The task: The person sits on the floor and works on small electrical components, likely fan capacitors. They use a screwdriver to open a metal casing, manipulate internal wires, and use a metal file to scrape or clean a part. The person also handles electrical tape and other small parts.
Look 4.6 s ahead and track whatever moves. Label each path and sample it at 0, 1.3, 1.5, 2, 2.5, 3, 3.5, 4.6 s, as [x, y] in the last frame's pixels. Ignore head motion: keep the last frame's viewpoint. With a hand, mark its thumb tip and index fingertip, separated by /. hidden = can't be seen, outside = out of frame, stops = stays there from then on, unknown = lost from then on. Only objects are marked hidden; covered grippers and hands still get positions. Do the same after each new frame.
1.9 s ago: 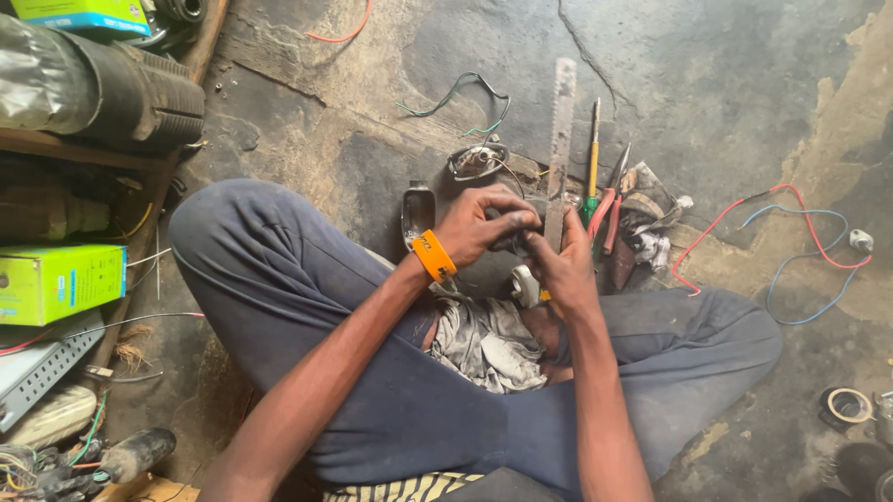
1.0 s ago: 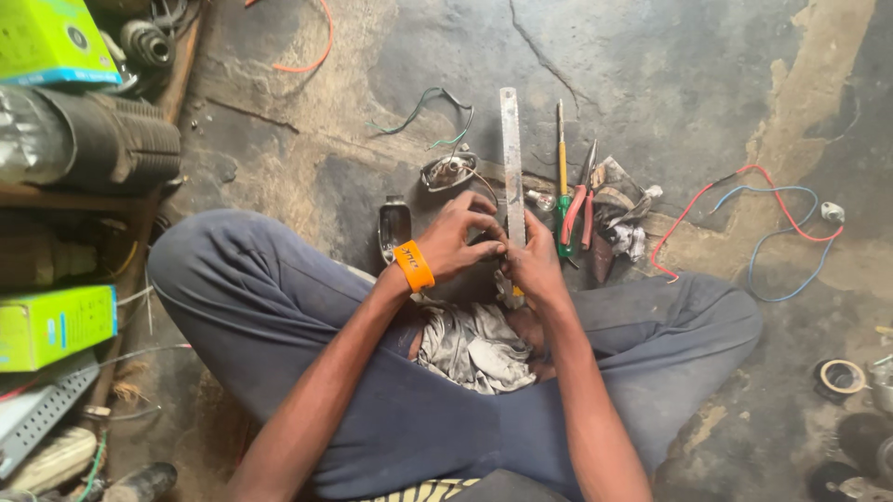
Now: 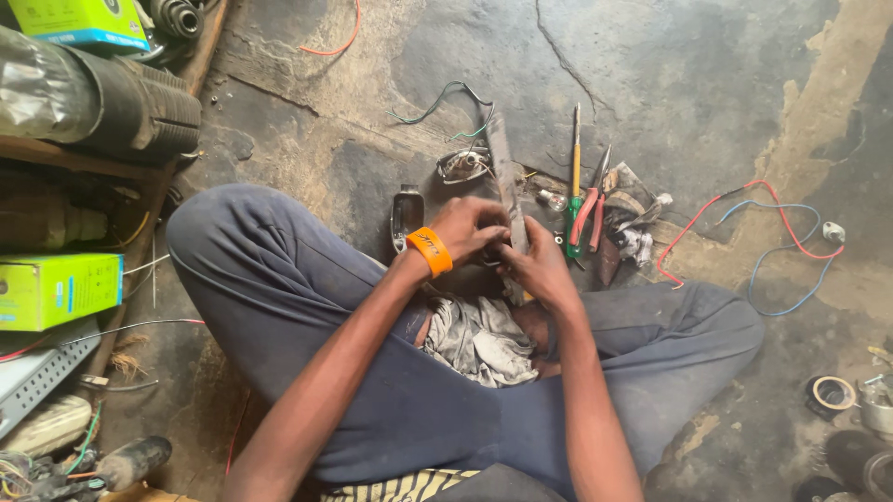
flat metal file blade: [509, 202] [527, 198] [525, 200] [528, 200] [516, 202] [522, 202] [525, 192] [529, 192]
black casing with white wire: [493, 251] [498, 268] [498, 268] [499, 270] [489, 277] stops
left hand: [507, 232]/[506, 223] [514, 224]/[513, 224] [512, 225]/[512, 229] [514, 226]/[512, 229] [508, 233]/[507, 242] stops
right hand: [500, 245]/[501, 226] [528, 231]/[533, 201] [527, 232]/[533, 203] [530, 233]/[534, 207] [521, 234]/[523, 209] [526, 232]/[530, 207] [528, 227]/[532, 199] [527, 227]/[538, 201]

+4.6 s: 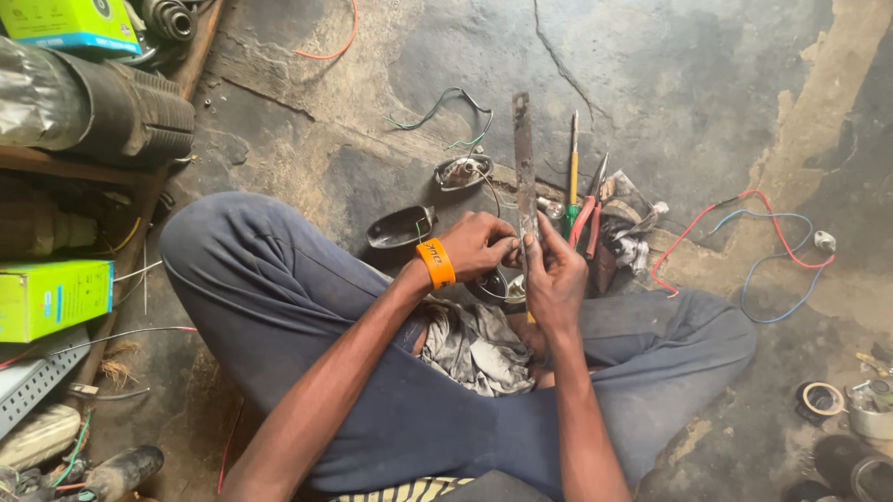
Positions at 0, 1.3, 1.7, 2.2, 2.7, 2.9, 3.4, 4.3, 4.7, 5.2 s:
right hand: [525, 237]/[537, 211] [529, 237]/[537, 211] [529, 238]/[534, 213] [529, 237]/[537, 212] [528, 237]/[531, 212] [528, 235]/[532, 211] [526, 236]/[531, 210] [547, 243]/[552, 221] [527, 246]/[531, 225] [523, 244]/[533, 212]

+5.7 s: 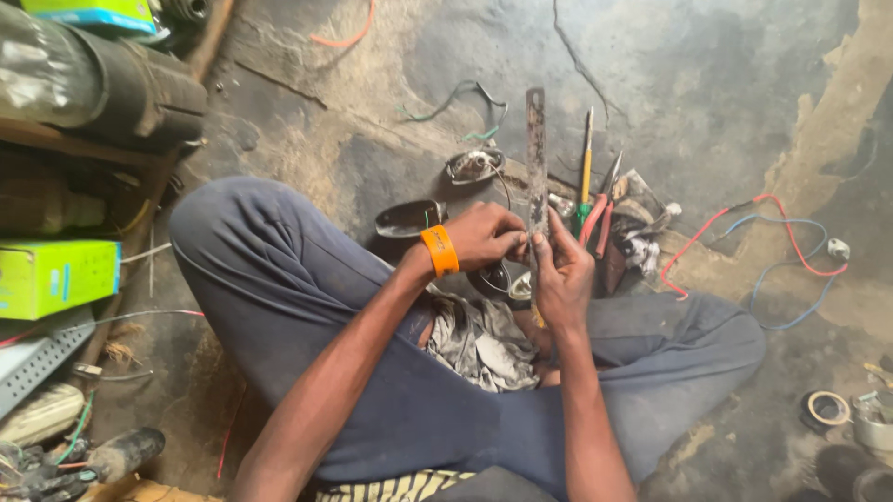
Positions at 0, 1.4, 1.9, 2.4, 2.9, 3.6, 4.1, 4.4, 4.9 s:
flat metal file blade: [539, 199] [536, 202] [543, 194] [547, 192] [536, 186] [535, 190] [549, 200] [541, 188] [559, 187]
black casing with white wire: [488, 278] [487, 280] [489, 275] [494, 266] [497, 275] [497, 276] [493, 257] [502, 278] [500, 269]
left hand: [521, 238]/[519, 246] [522, 236]/[522, 239] [519, 230]/[521, 231] [518, 214]/[515, 221] [523, 227]/[524, 231] [524, 231]/[523, 234] [516, 205]/[513, 220] [528, 228]/[526, 234] [527, 219]/[523, 227]
right hand: [535, 238]/[544, 208] [535, 238]/[542, 208] [544, 241]/[554, 206] [543, 242]/[552, 207] [539, 236]/[546, 200] [539, 238]/[547, 199] [542, 247]/[551, 211] [541, 238]/[552, 199] [555, 239]/[567, 201]

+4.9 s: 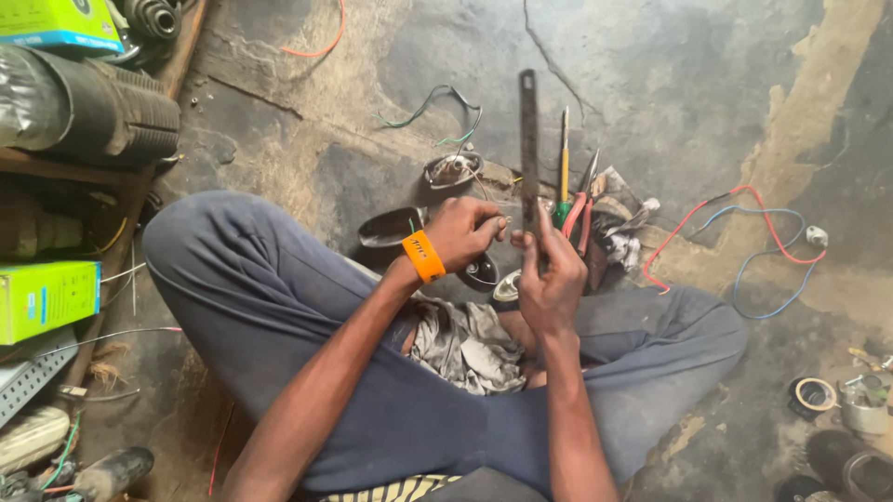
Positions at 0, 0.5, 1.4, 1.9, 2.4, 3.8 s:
flat metal file blade: [530, 188] [509, 208] [526, 221] [519, 195] [526, 209] [517, 191]
black casing with white wire: [477, 272] [477, 257] [465, 248] [486, 282] [476, 261] [486, 281]
left hand: [501, 221]/[499, 229] [496, 208]/[496, 222] [491, 200]/[490, 213] [506, 232]/[507, 232] [499, 207]/[496, 222] [505, 231]/[508, 231]
right hand: [529, 240]/[538, 202] [517, 247]/[518, 212] [530, 249]/[534, 215] [523, 238]/[531, 201] [528, 250]/[531, 213] [523, 237]/[529, 201]

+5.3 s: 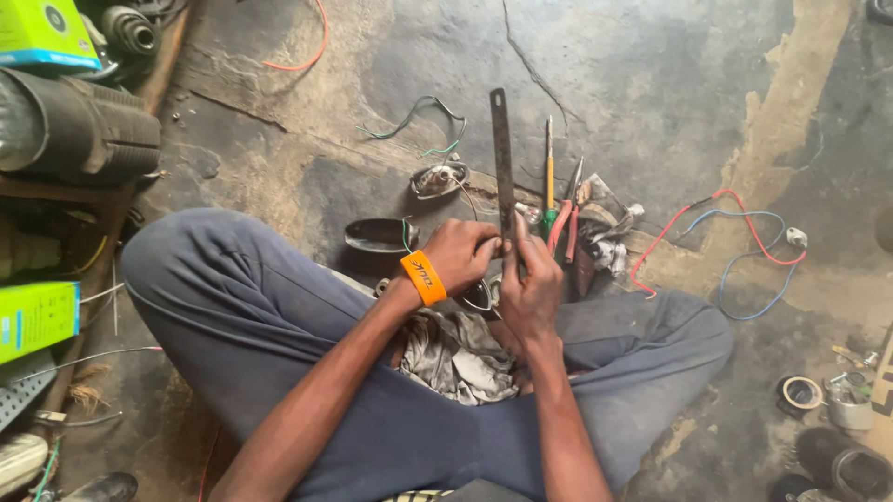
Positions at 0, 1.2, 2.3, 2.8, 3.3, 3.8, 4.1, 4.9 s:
flat metal file blade: [505, 199] [570, 209] [525, 210] [501, 205] [517, 203] [518, 202] [506, 232] [512, 223]
black casing with white wire: [476, 296] [475, 329] [473, 311] [474, 310] [486, 301] [490, 306] [478, 280] [466, 263]
left hand: [495, 241]/[496, 241] [510, 269]/[513, 263] [503, 257]/[499, 252] [501, 257]/[502, 250] [509, 250]/[504, 251] [515, 257]/[508, 253] [496, 225]/[492, 221] [479, 213]/[484, 216]
right hand: [512, 246]/[520, 211] [537, 264]/[544, 242] [536, 255]/[540, 229] [513, 253]/[514, 225] [526, 255]/[531, 229] [525, 252]/[532, 226] [520, 260]/[520, 233] [521, 259]/[524, 233]

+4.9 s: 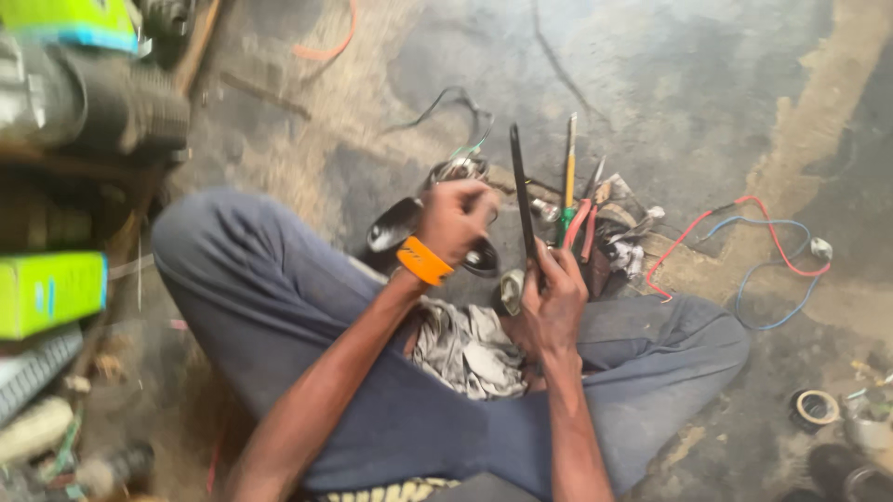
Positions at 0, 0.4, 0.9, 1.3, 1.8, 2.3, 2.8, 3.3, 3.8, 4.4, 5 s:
flat metal file blade: [526, 219] [529, 191] [534, 196] [528, 183] [547, 189] [517, 204] [532, 178] [559, 181] [549, 181] [537, 180] [540, 177]
black casing with green wire: [393, 226] [398, 215] [396, 201] stops
black casing with white wire: [479, 257] [498, 296] [477, 250] [499, 291] [493, 273] [489, 264] [500, 295] [484, 276] [498, 280] [500, 287] [503, 297]
left hand: [494, 208]/[498, 211] [517, 238]/[516, 232] [490, 186]/[494, 186] [517, 229]/[521, 223] [509, 210]/[507, 209] [505, 201]/[506, 204] [518, 233]/[520, 228] [502, 212]/[503, 209] [514, 209]/[518, 206] [517, 222]/[516, 218] [522, 232]/[521, 230]
right hand: [533, 256]/[538, 229] [535, 237]/[543, 209] [530, 250]/[538, 223] [532, 235]/[542, 208] [542, 243]/[555, 216] [525, 250]/[529, 222] [533, 240]/[543, 213] [551, 242]/[562, 214] [517, 249]/[517, 221] [535, 236]/[547, 208] [540, 235]/[551, 207]

